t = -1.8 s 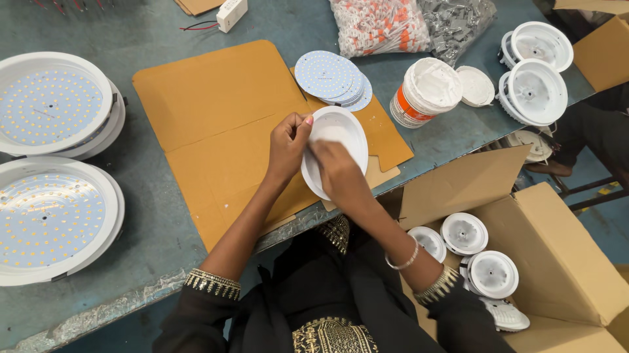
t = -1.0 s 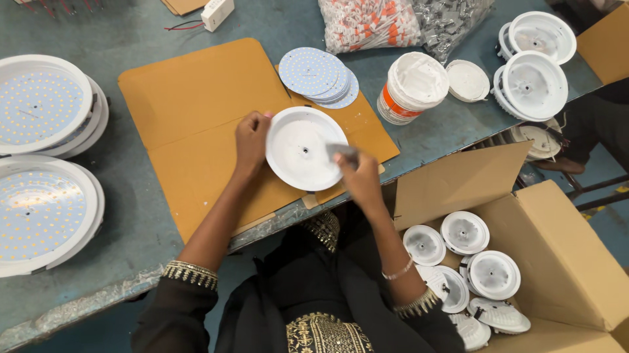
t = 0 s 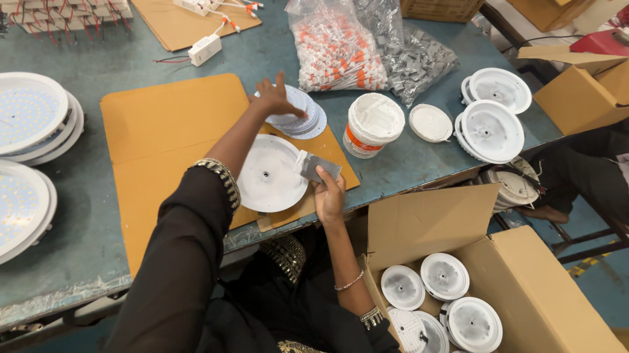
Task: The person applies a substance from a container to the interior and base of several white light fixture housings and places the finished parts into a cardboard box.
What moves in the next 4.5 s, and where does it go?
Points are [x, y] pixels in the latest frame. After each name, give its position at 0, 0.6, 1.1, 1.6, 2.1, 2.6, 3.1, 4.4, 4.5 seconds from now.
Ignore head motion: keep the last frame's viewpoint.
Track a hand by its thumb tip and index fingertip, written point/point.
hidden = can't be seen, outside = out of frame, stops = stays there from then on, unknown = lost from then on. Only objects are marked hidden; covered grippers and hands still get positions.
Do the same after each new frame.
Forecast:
flat metal scraper: [318, 168] [205, 169] [53, 217] [31, 215] [86, 214] [136, 181] [97, 207] [143, 203] [148, 209]
round LED board: [283, 104] [128, 148] [89, 212] [84, 214] [112, 201] [111, 193] [115, 191] [119, 216] [121, 213]
left hand: [307, 120]/[281, 69] [65, 143]/[144, 119] [16, 218]/[115, 182] [24, 213]/[106, 184] [65, 202]/[135, 175] [69, 203]/[131, 156] [67, 189]/[132, 166] [64, 191]/[135, 183] [67, 186]/[136, 179]
right hand: [323, 169]/[320, 162] [209, 179]/[209, 160] [80, 252]/[47, 221] [74, 227]/[59, 207] [94, 216]/[76, 198] [129, 184]/[128, 167] [93, 210]/[90, 194] [158, 209]/[133, 191] [163, 218]/[137, 197]

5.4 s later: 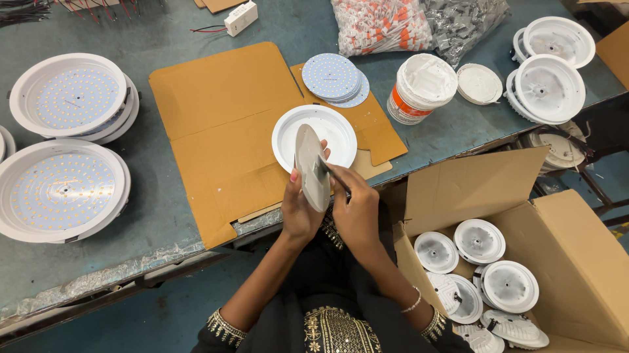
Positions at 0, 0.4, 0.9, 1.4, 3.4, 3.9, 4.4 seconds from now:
flat metal scraper: [332, 175] [318, 196] [386, 128] [391, 120] [357, 140] [349, 138] [370, 160]
round LED board: [312, 168] [298, 157] [296, 132] [329, 136] outside hidden hidden
left hand: [292, 173]/[310, 142] [270, 158]/[295, 133] [297, 146]/[294, 101] [342, 151]/[333, 122] [47, 187]/[23, 175] [396, 319]/[397, 265] [391, 247]/[383, 227]
right hand: [334, 178]/[328, 162] [329, 208]/[318, 183] [384, 132]/[383, 130] [390, 124]/[390, 120] [355, 144]/[360, 135] [350, 141]/[354, 136] [388, 172]/[368, 165]

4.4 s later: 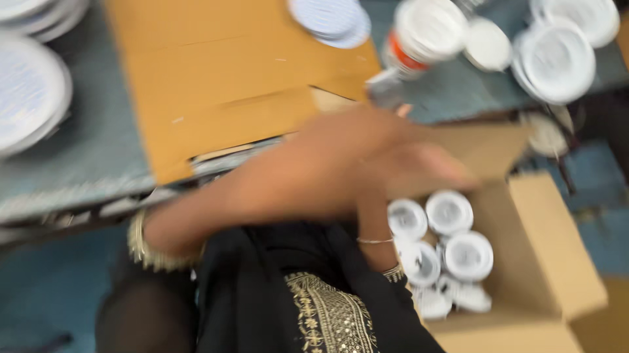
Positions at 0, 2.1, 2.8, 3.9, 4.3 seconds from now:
white round light housing: [406, 220] [437, 188] [217, 76] [241, 78] [236, 79]
flat metal scraper: [386, 90] hidden [157, 55] outside [384, 8]
right hand: [405, 108]/[382, 97] [452, 209]/[449, 204] [274, 55]/[279, 55] outside [380, 17]/[383, 8]

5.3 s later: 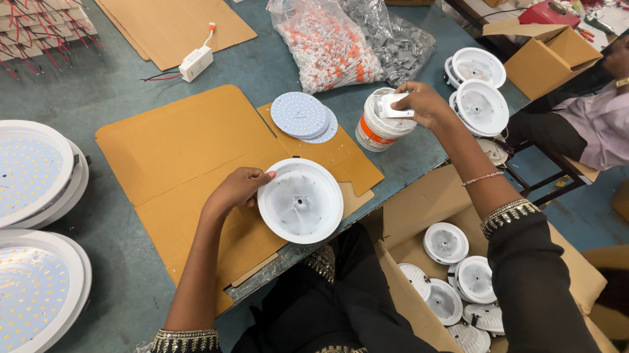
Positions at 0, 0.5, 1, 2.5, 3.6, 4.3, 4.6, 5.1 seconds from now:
white round light housing: [300, 200] [301, 201] [300, 202] [301, 186] [308, 183] stops
flat metal scraper: [395, 106] [398, 104] [393, 113] [397, 114] [332, 167] [301, 176] [311, 215] [334, 179]
left hand: [276, 174]/[263, 193] [276, 175]/[259, 195] [275, 175]/[259, 195] [270, 149]/[263, 170] [289, 149]/[277, 171] [289, 156]/[283, 172] [285, 151]/[276, 172] [284, 150]/[274, 173]
right hand: [394, 104]/[394, 95] [399, 107]/[395, 96] [389, 115]/[380, 105] [404, 117]/[396, 104] [334, 162]/[335, 169] [305, 185]/[294, 167] [322, 213]/[297, 204] [339, 187]/[326, 172]

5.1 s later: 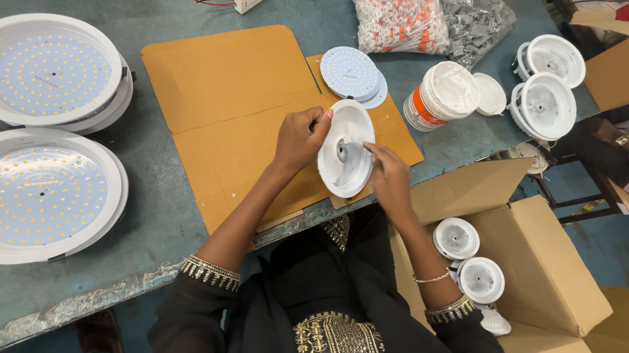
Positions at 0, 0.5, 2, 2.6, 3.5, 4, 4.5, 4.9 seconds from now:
flat metal scraper: [371, 154] [348, 186] [379, 174] [376, 170] [368, 126] [366, 184] [372, 175] [390, 132]
left hand: [329, 113]/[313, 135] [337, 120]/[323, 140] [338, 118]/[323, 138] [341, 120]/[326, 140] [339, 118]/[328, 135] [336, 113]/[324, 134] [343, 117]/[329, 138] [342, 119]/[328, 139]
right hand: [374, 163]/[365, 145] [343, 186]/[345, 171] [372, 174]/[367, 162] [372, 170]/[375, 163] [361, 130]/[363, 125] [383, 186]/[358, 177] [368, 178]/[366, 160] [383, 137]/[383, 126]

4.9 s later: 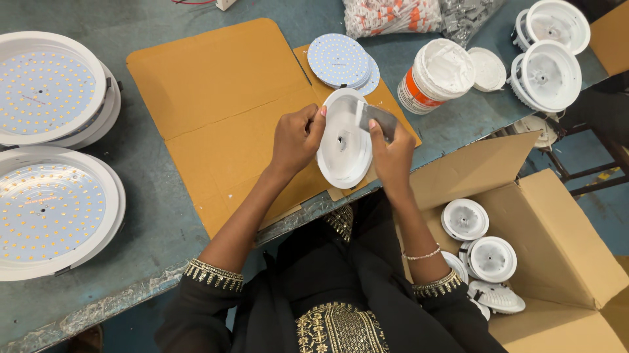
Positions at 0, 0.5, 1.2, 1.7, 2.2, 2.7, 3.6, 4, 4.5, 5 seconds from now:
flat metal scraper: [375, 119] [358, 167] [397, 149] [416, 140] [433, 146] [394, 134] [345, 137] [366, 171] [365, 151] [382, 156]
round LED board: [338, 60] [338, 60] [338, 60] [338, 60] [341, 56] [301, 130] [303, 156] [303, 156] [314, 158] [311, 152]
left hand: [324, 110]/[313, 132] [323, 108]/[313, 131] [327, 113]/[317, 132] [370, 82]/[336, 70] [403, 80]/[375, 8] [316, 137]/[345, 106] [306, 171]/[327, 144] [314, 177]/[324, 141] [342, 183]/[331, 131] [323, 163]/[337, 135]
right hand: [368, 125]/[368, 114] [362, 169]/[355, 156] [391, 153]/[387, 142] [424, 139]/[417, 133] [442, 146]/[435, 139] [405, 145]/[395, 122] [353, 154]/[344, 135] [361, 174]/[351, 158] [357, 156]/[354, 140] [371, 162]/[363, 148]

